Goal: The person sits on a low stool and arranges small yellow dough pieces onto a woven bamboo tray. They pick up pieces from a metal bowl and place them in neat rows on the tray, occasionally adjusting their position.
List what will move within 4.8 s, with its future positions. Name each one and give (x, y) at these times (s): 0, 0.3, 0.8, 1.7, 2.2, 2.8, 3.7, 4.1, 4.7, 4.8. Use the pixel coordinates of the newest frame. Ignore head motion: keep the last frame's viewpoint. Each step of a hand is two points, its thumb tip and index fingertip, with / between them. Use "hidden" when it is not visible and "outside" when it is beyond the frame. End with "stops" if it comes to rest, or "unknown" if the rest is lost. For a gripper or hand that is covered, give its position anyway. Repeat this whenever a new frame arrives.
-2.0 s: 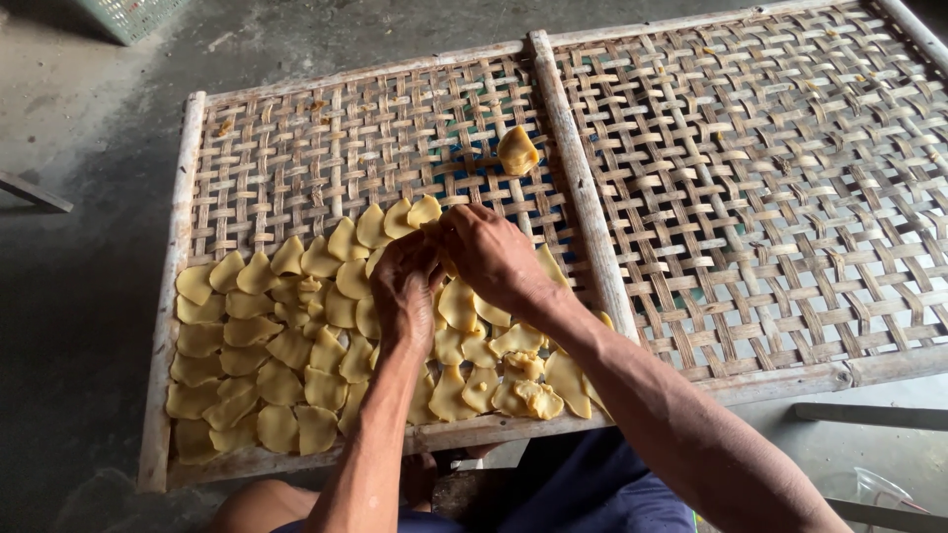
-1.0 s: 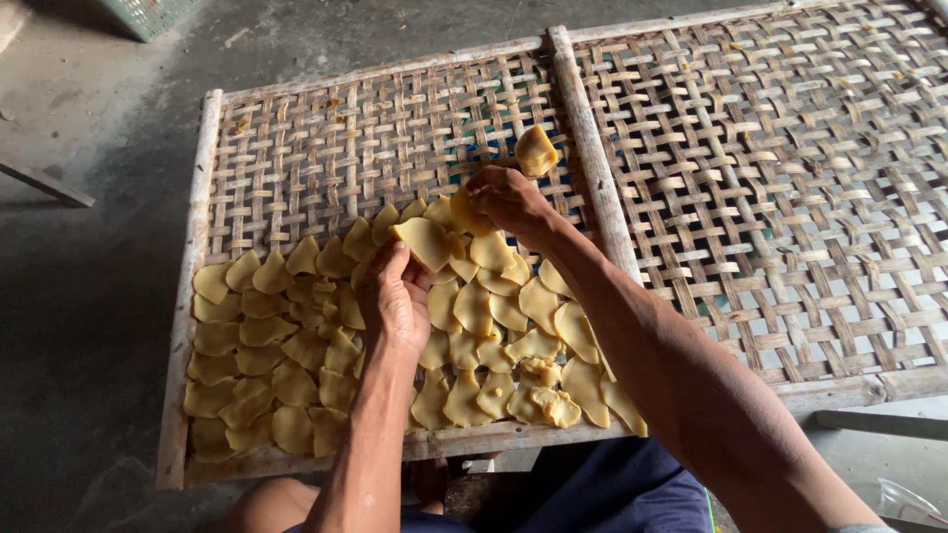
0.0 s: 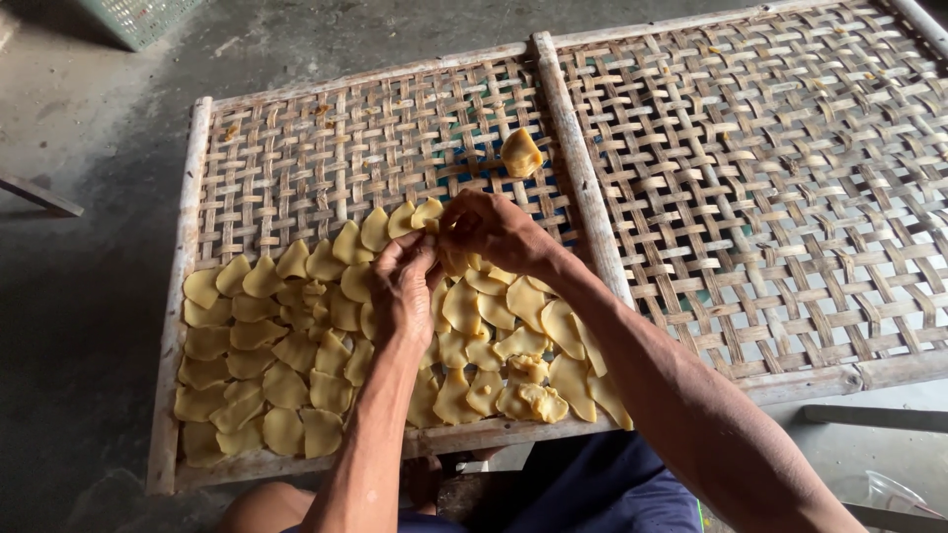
thin stack of yellow dough slices: (450, 252) (456, 250) (462, 251) (441, 245) (471, 249) (479, 257) (417, 236) (437, 233) (481, 246) (483, 247)
yellow dough slice: hidden hidden hidden hidden hidden hidden (516, 192) (488, 208) hidden hidden
left hand: (430, 254)/(411, 240) (430, 256)/(399, 242) (437, 248)/(427, 235) (413, 244)/(415, 238) (452, 251)/(445, 246) (459, 253)/(448, 242) (392, 238)/(390, 233) (422, 236)/(419, 230) (462, 235)/(450, 231) (461, 240)/(441, 228)
right hand: (446, 237)/(440, 226) (450, 233)/(443, 223) (460, 230)/(450, 225) (527, 220)/(517, 213) (489, 239)/(485, 230) (479, 243)/(476, 238) (535, 177)/(534, 176) (492, 196)/(484, 190) (484, 231)/(480, 219) (487, 231)/(483, 221)

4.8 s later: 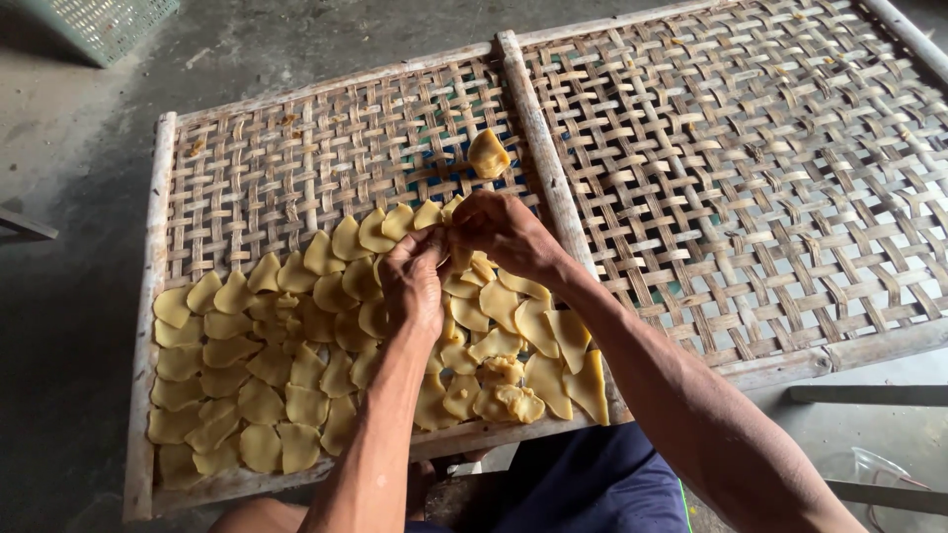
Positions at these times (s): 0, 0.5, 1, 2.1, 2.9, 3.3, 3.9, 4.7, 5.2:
thick lump of stacked yellow dough slices: (487, 154) (487, 154) (487, 154) (487, 154) (487, 154) (479, 153) (510, 202) (514, 249) (512, 248)
thin stack of yellow dough slices: (456, 252) (474, 261) (468, 234) (466, 225) (518, 233) stops
yellow dough slice: hidden hidden (479, 225) (491, 205) stops
left hand: (435, 246)/(414, 235) (444, 240)/(427, 228) (444, 232)/(441, 227) (442, 218)/(447, 213) (424, 235)/(433, 227) (416, 234)/(425, 227) (499, 216)/(471, 217) (516, 261)/(502, 270) (517, 263)/(510, 269)
right hand: (456, 236)/(452, 226) (461, 222)/(456, 222) (495, 214)/(485, 214) (496, 197)/(489, 183) (508, 209)/(516, 207) (470, 159)/(497, 172) (493, 241)/(517, 178) (532, 255)/(530, 245) (537, 251)/(527, 240)

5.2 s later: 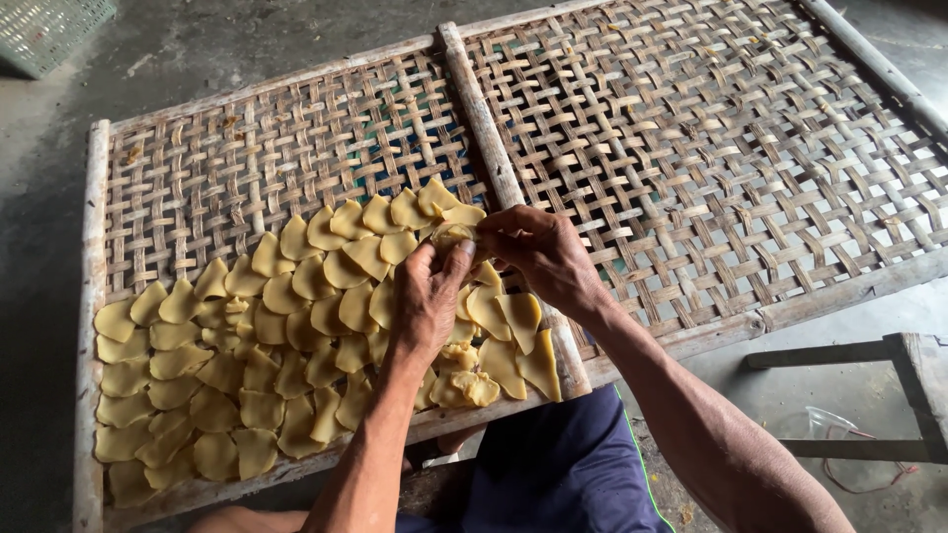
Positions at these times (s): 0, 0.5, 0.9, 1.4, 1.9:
thick lump of stacked yellow dough slices: (453, 237) (449, 243) (449, 246) (448, 246) (437, 252)
yellow dough slice: hidden hidden hidden (484, 251) (520, 245)
left hand: (467, 254)/(465, 261) (459, 263)/(462, 263) (461, 267)/(458, 251) (457, 263)/(459, 253) (420, 256)/(435, 252)
right hand: (487, 241)/(478, 231) (482, 244)/(473, 242) (474, 257)/(476, 243) (499, 236)/(486, 233) (541, 233)/(531, 228)

